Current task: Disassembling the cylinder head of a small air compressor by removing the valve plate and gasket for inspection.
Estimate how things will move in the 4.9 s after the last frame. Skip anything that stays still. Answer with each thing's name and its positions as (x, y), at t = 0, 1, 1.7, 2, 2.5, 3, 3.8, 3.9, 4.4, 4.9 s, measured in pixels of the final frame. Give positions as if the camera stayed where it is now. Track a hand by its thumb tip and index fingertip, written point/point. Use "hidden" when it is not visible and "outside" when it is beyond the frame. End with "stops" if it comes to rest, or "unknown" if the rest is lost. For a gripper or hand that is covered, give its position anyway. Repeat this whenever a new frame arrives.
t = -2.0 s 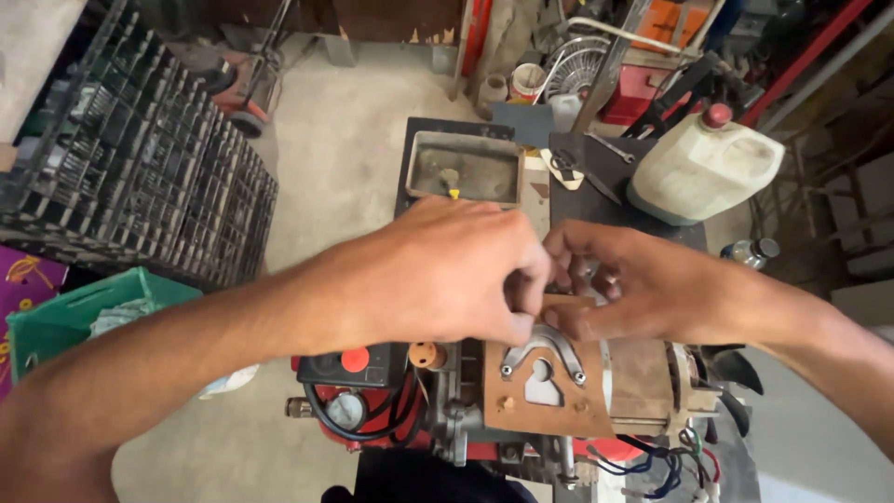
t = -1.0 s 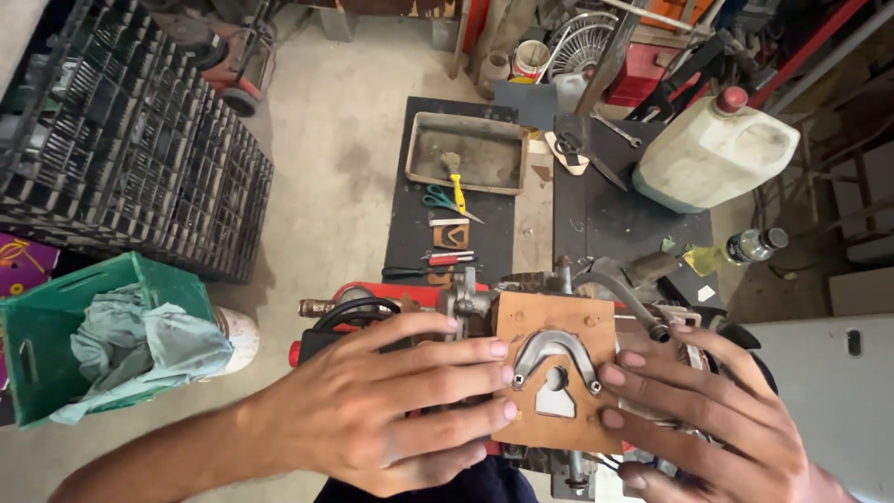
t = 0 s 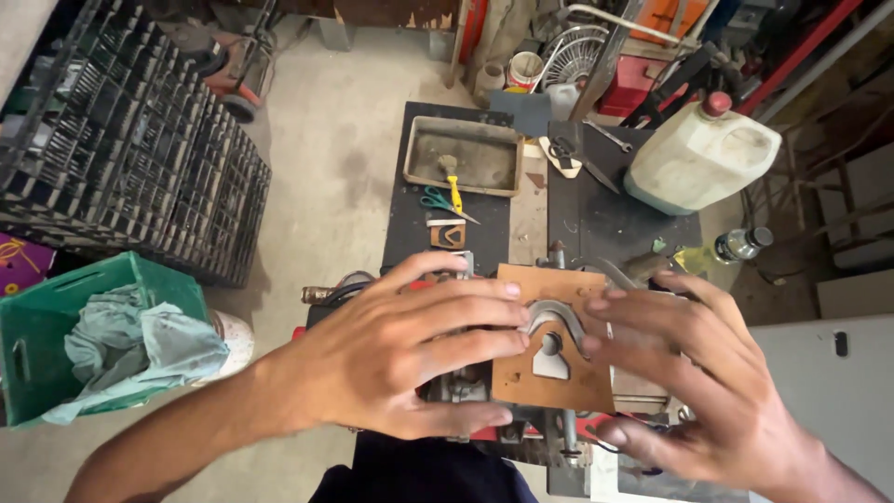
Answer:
brown paper gasket with cutouts: (553, 337) (537, 339) (513, 342) (513, 343) (518, 348) (544, 356) (567, 337) (566, 336) (651, 220) (626, 297)
left hand: (507, 420)/(521, 346) (475, 436)/(501, 304) (460, 405)/(473, 273) (461, 396)/(472, 269) (464, 406)/(473, 271) (464, 449)/(482, 277) (503, 346)/(530, 339) (517, 344)/(534, 338) (601, 333)/(572, 289) (541, 369)/(541, 290)
right hand: (598, 434)/(590, 349) (482, 449)/(530, 311) (452, 364)/(513, 299) (456, 365)/(513, 300) (458, 426)/(535, 314) (574, 466)/(608, 361) (614, 402)/(587, 348) (617, 398)/(593, 356) (677, 340)/(701, 264) (703, 313)/(682, 270)

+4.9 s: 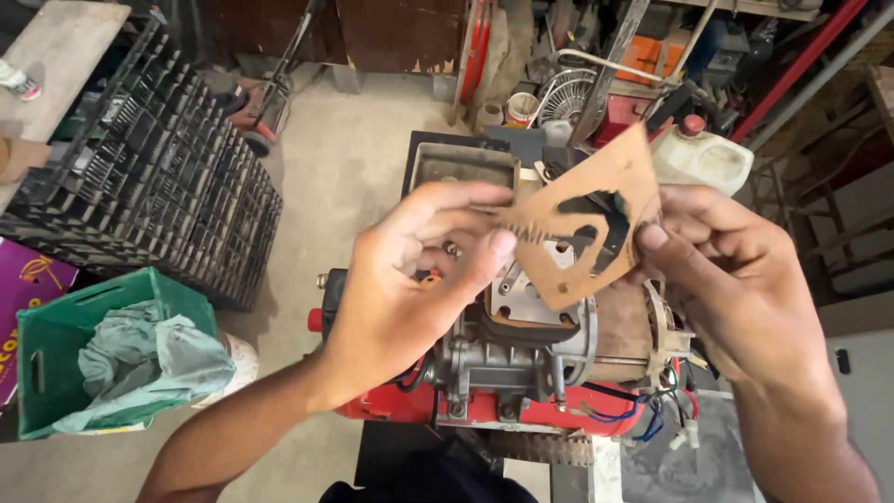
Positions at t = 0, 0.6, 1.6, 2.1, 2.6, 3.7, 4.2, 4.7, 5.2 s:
brown paper gasket with cutouts: (581, 218) (546, 268) (532, 273) (533, 270) (537, 271) (539, 273) (541, 269) (546, 281) (551, 269)
left hand: (510, 252)/(512, 207) (502, 326)/(498, 292) (503, 339)/(496, 276) (505, 335)/(491, 275) (495, 358)/(496, 278) (527, 252)/(535, 227) (546, 244)/(541, 221) (541, 277)/(564, 280) (554, 267)/(570, 273)
right hand: (648, 240)/(632, 210) (583, 258)/(575, 231) (572, 362)/(567, 313) (591, 337)/(565, 315) (594, 375)/(581, 282) (566, 271)/(548, 232) (573, 265)/(566, 229) (587, 335)/(582, 304) (601, 297)/(584, 297)

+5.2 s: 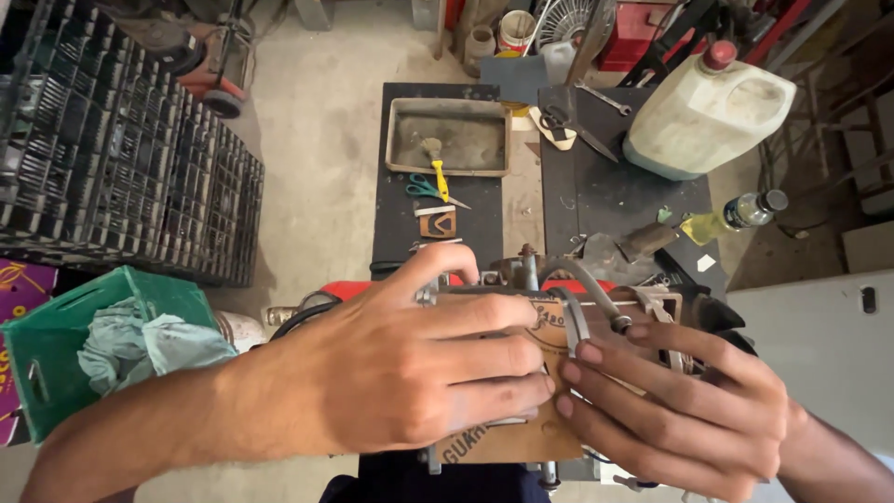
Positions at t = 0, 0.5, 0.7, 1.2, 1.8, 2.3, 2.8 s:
brown paper gasket with cutouts: (515, 380) (511, 380) (515, 380) (516, 382) (496, 378) (496, 380) (503, 378)
left hand: (519, 375)/(543, 379) (514, 367)/(535, 385) (516, 375)/(535, 386) (500, 414)/(522, 387) (443, 390)/(465, 333) (480, 354)/(476, 338) (482, 340)/(481, 312)
right hand: (588, 403)/(566, 399) (586, 402)/(567, 387) (590, 397)/(564, 383) (619, 380)/(559, 368) (571, 369)/(523, 320) (526, 350)/(515, 325) (533, 330)/(520, 307)

